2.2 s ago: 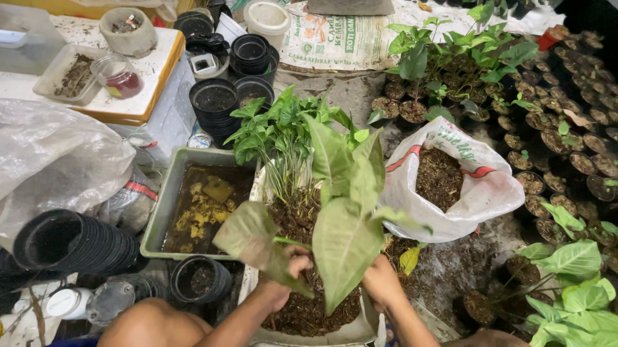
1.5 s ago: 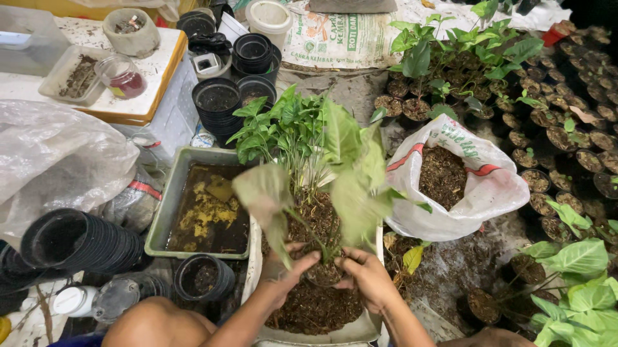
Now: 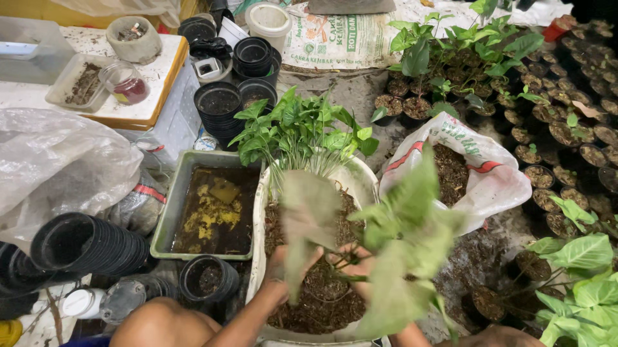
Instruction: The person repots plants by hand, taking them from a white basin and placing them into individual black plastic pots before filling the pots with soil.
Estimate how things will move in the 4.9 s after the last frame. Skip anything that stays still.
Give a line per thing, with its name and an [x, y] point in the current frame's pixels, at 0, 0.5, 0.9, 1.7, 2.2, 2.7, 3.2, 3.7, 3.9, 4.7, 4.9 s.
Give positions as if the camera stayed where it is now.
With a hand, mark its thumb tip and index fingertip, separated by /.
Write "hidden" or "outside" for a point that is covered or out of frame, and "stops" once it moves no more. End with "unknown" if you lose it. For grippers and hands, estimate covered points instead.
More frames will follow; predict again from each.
large-leafed plant in a small black pot: [326, 272] [327, 270] [329, 268] [326, 262] [326, 258] [332, 260] [334, 260] [337, 271] [339, 274] [339, 276] [329, 253]
left hand: [320, 256]/[317, 257] [317, 261]/[317, 255] [321, 255]/[312, 248] [320, 258]/[308, 240] [328, 269]/[311, 241] [332, 290]/[320, 243] [327, 293]/[332, 253] [322, 300]/[333, 274] [322, 299]/[329, 280] [328, 302]/[333, 262] [323, 281]/[320, 250]
right hand: [343, 262]/[343, 253] [343, 256]/[340, 251] [346, 260]/[346, 251] [343, 262]/[340, 253] [337, 264]/[340, 251] [355, 251]/[352, 244] [353, 255]/[354, 244] [356, 261]/[355, 250] [361, 270]/[359, 256] [352, 257]/[355, 250] [359, 259]/[359, 238]

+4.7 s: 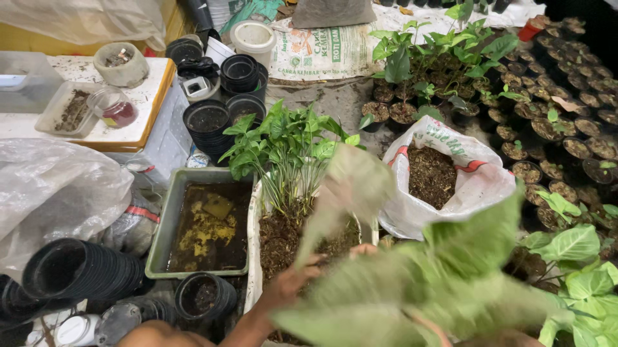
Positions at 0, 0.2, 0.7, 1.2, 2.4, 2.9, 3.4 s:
large-leafed plant in a small black pot: [336, 284] [324, 261] [320, 257] [320, 252] [321, 249] [323, 257] [325, 257]
left hand: [326, 311]/[328, 270] [320, 290]/[314, 259] [322, 291]/[318, 289] [322, 289]/[317, 270] [324, 286]/[310, 267] [321, 290]/[311, 269] [318, 286]/[312, 290]
right hand: [348, 264]/[351, 256] [354, 266]/[354, 244] [330, 293]/[335, 255] [331, 288]/[331, 261] [336, 286]/[330, 274] [334, 294]/[343, 262] [334, 283]/[345, 250]

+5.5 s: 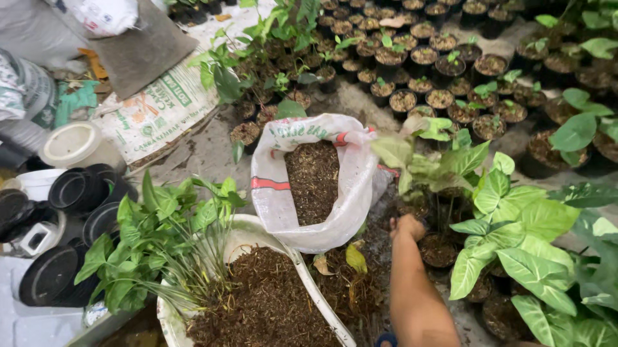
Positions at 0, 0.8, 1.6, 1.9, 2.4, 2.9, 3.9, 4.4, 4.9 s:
small black plastic pot: hidden hidden outside outside outside outside outside outside [137, 334]
right hand: [408, 212]/[410, 211] [416, 212]/[414, 214] [256, 341]/[256, 330] outside outside outside/[212, 341] outside/[303, 321] outside [293, 312]/[292, 277]

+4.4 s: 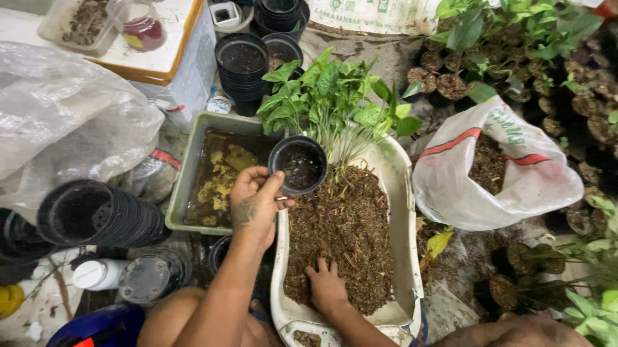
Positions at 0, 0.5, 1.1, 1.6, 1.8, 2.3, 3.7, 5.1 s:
small black plastic pot: [297, 165] [315, 158] [329, 150] [328, 138] [328, 134] [318, 140] [317, 154] [313, 188]
left hand: [279, 173]/[271, 172] [297, 164]/[288, 163] [312, 158]/[304, 158] [309, 150]/[301, 151] [310, 145]/[301, 146] [301, 149]/[291, 151] [300, 161]/[290, 159] [298, 191]/[290, 189]
right hand: [316, 294]/[306, 269] [351, 237]/[366, 214] [356, 248]/[352, 224] [377, 218]/[383, 233] [368, 247]/[379, 240] [376, 246]/[374, 238] [302, 296]/[300, 261] [341, 271]/[345, 248]

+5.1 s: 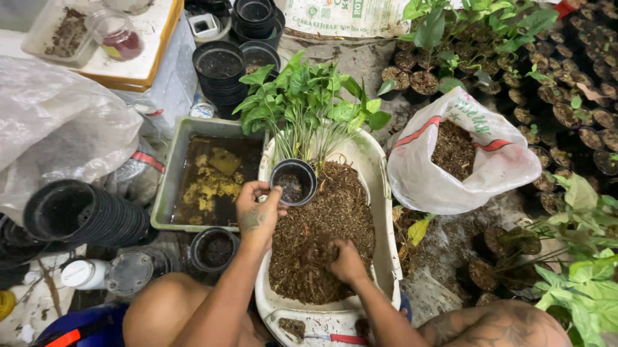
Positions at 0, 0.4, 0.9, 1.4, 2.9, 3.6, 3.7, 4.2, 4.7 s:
small black plastic pot: [293, 182] [287, 200] [303, 228] [291, 211] [316, 250] stops
left hand: [278, 186]/[270, 185] [274, 205]/[266, 204] [292, 227]/[286, 223] [278, 216]/[271, 213] [307, 246]/[302, 240] [303, 247]/[299, 238] [300, 246]/[295, 233] [307, 265]/[308, 253] [305, 256]/[301, 246]
right hand: [329, 265]/[332, 243] [301, 242]/[317, 212] [348, 248]/[347, 240] [321, 254]/[323, 244] [351, 251]/[356, 236] [337, 246]/[330, 229] [345, 250]/[345, 235] [359, 256]/[357, 243] [336, 247]/[327, 237]

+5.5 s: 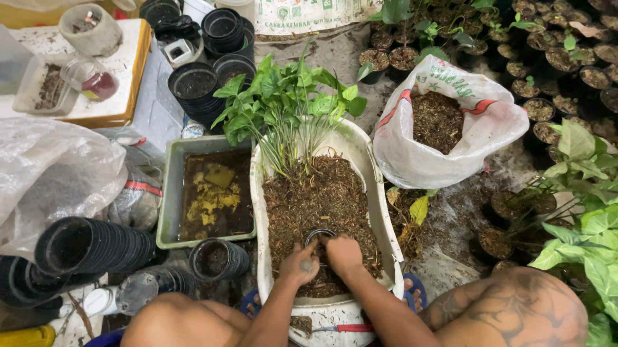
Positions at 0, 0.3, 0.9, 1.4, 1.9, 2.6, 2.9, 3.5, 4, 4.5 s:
thin long-stemmed green seedling: hidden hidden hidden hidden hidden hidden hidden [317, 130] [320, 119] [373, 101]
left hand: [317, 259]/[315, 236] [313, 256]/[312, 234] [316, 259]/[311, 239] [316, 257]/[308, 239] [309, 246]/[305, 236] [310, 250]/[300, 239] [309, 243]/[300, 223] [325, 233]/[310, 209] [313, 225]/[300, 202] [326, 210]/[321, 195]
right hand: [329, 249]/[323, 242] [331, 245]/[332, 238] [317, 257]/[322, 238] [343, 224]/[349, 218] [336, 264]/[343, 264] [330, 249]/[338, 237] [334, 229]/[342, 223] [311, 164]/[320, 154] [321, 160]/[326, 160] [363, 190]/[364, 187]

